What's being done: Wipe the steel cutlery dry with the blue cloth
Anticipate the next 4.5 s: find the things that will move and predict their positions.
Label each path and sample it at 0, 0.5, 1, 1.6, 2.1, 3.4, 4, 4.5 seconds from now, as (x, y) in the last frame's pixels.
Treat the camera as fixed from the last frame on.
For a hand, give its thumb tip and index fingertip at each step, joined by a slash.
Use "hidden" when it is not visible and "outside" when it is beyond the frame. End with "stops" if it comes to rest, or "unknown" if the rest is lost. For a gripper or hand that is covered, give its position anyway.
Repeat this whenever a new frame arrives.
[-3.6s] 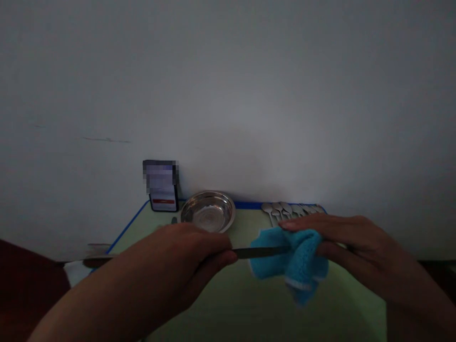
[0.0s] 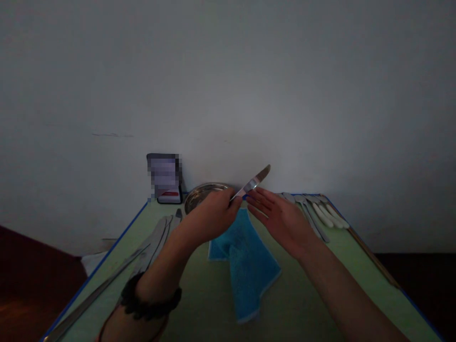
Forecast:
steel table knife: (239, 194) (230, 197) (226, 195) (219, 184) (242, 208) (254, 210) (257, 204) (245, 200)
blue cloth: (246, 261) (242, 257) (268, 240) (290, 208) (277, 201) (281, 184) (292, 181) (269, 190)
left hand: (241, 198)/(237, 210) (236, 204)/(232, 211) (247, 221)/(238, 210) (234, 191)/(230, 203) (244, 213)/(238, 230) (261, 216)/(258, 234) (256, 209)/(251, 228) (253, 206)/(246, 224)
right hand: (264, 192)/(256, 191) (245, 251)/(248, 246) (278, 224)/(268, 217) (305, 193)/(299, 188) (271, 202)/(263, 189) (289, 175)/(282, 179) (305, 168)/(298, 170) (278, 187)/(269, 193)

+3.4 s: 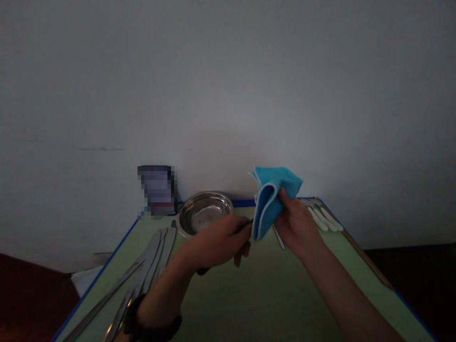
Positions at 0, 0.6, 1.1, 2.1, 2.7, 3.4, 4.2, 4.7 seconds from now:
steel table knife: (248, 223) (251, 217) (239, 214) hidden (249, 200) (268, 188) (253, 208) (264, 211)
blue cloth: (274, 197) (285, 193) (262, 206) (273, 183) (271, 173) (275, 166) (275, 176) (293, 177)
left hand: (256, 230)/(253, 248) (250, 224)/(246, 243) (247, 221)/(240, 239) unknown
right hand: (281, 186)/(275, 190) (297, 179)/(290, 180) (270, 201)/(262, 206) (274, 187)/(265, 188) (279, 170)/(275, 174) (280, 166)/(270, 171) (273, 176)/(274, 181) (287, 174)/(290, 175)

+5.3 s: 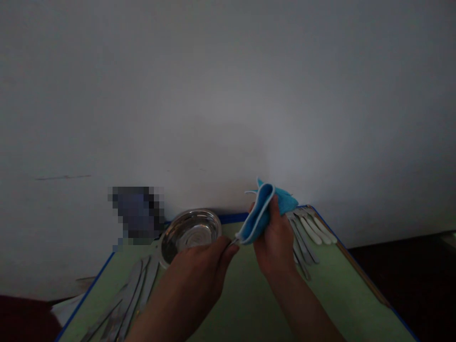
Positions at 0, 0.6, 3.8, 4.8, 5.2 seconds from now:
steel table knife: (235, 241) (241, 195) (235, 246) (236, 249) (218, 218)
blue cloth: (265, 209) (215, 225) (242, 214) (254, 217) (246, 269)
left hand: (233, 248)/(231, 257) (212, 239)/(214, 263) (233, 253)/(236, 277) (228, 288)/(220, 289) (198, 222)/(209, 219)
right hand: (274, 195)/(262, 199) (238, 213)/(228, 216) (254, 200)/(250, 205) (253, 204)/(257, 217) (229, 242)/(229, 255)

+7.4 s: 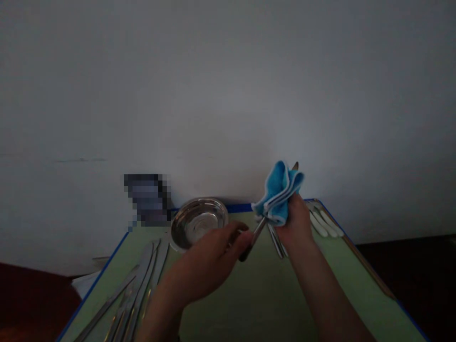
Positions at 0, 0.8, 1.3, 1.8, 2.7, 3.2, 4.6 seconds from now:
steel table knife: (264, 220) (242, 225) (264, 217) (256, 227) (262, 239) (260, 246) (273, 244)
blue cloth: (279, 193) (263, 197) (304, 188) (307, 192) (315, 200) (307, 220) (313, 209)
left hand: (251, 235)/(251, 243) (236, 231)/(241, 247) (239, 236)/(240, 263) (255, 235)/(253, 256) (249, 229)/(233, 262) (203, 238)/(236, 241) (255, 287)/(236, 308)
right hand: (288, 179)/(279, 187) (282, 187)/(267, 190) (308, 175)/(301, 186) unknown

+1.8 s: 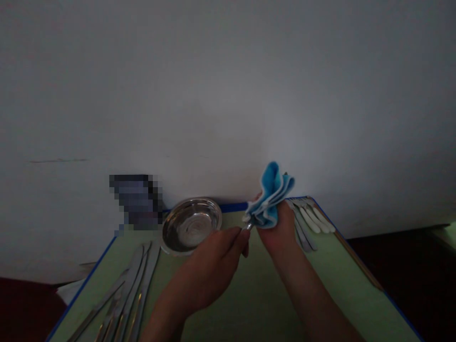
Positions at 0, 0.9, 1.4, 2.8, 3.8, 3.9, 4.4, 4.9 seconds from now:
steel table knife: (249, 226) (253, 239) (251, 247) (266, 243) (248, 250) (236, 254) (250, 237) (257, 242)
blue cloth: (300, 189) (307, 198) (299, 218) (305, 206) (278, 211) (261, 215) (288, 204) (296, 206)
left hand: (248, 235)/(246, 256) (240, 229)/(224, 263) (189, 241)/(226, 242) (247, 289)/(228, 310) (254, 276)/(225, 296) (252, 272)/(224, 293) (247, 268)/(224, 281) (215, 268)/(239, 249)

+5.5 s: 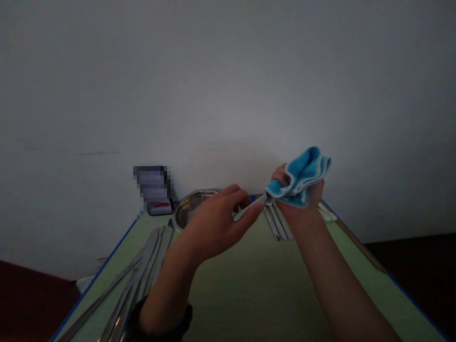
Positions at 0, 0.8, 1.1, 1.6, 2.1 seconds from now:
steel table knife: (260, 199) (262, 196) (257, 201) (249, 205) (266, 195)
blue cloth: (301, 178) (314, 177) (299, 182) (280, 188) (316, 176)
left hand: (260, 204)/(248, 216) (214, 190)/(234, 198) (225, 198)/(232, 206) (245, 194)/(242, 211) (251, 203)/(231, 225)
right hand: (311, 152)/(304, 178) (334, 155)/(318, 180) (310, 160)/(302, 184) (295, 159)/(286, 188) (331, 156)/(317, 175)

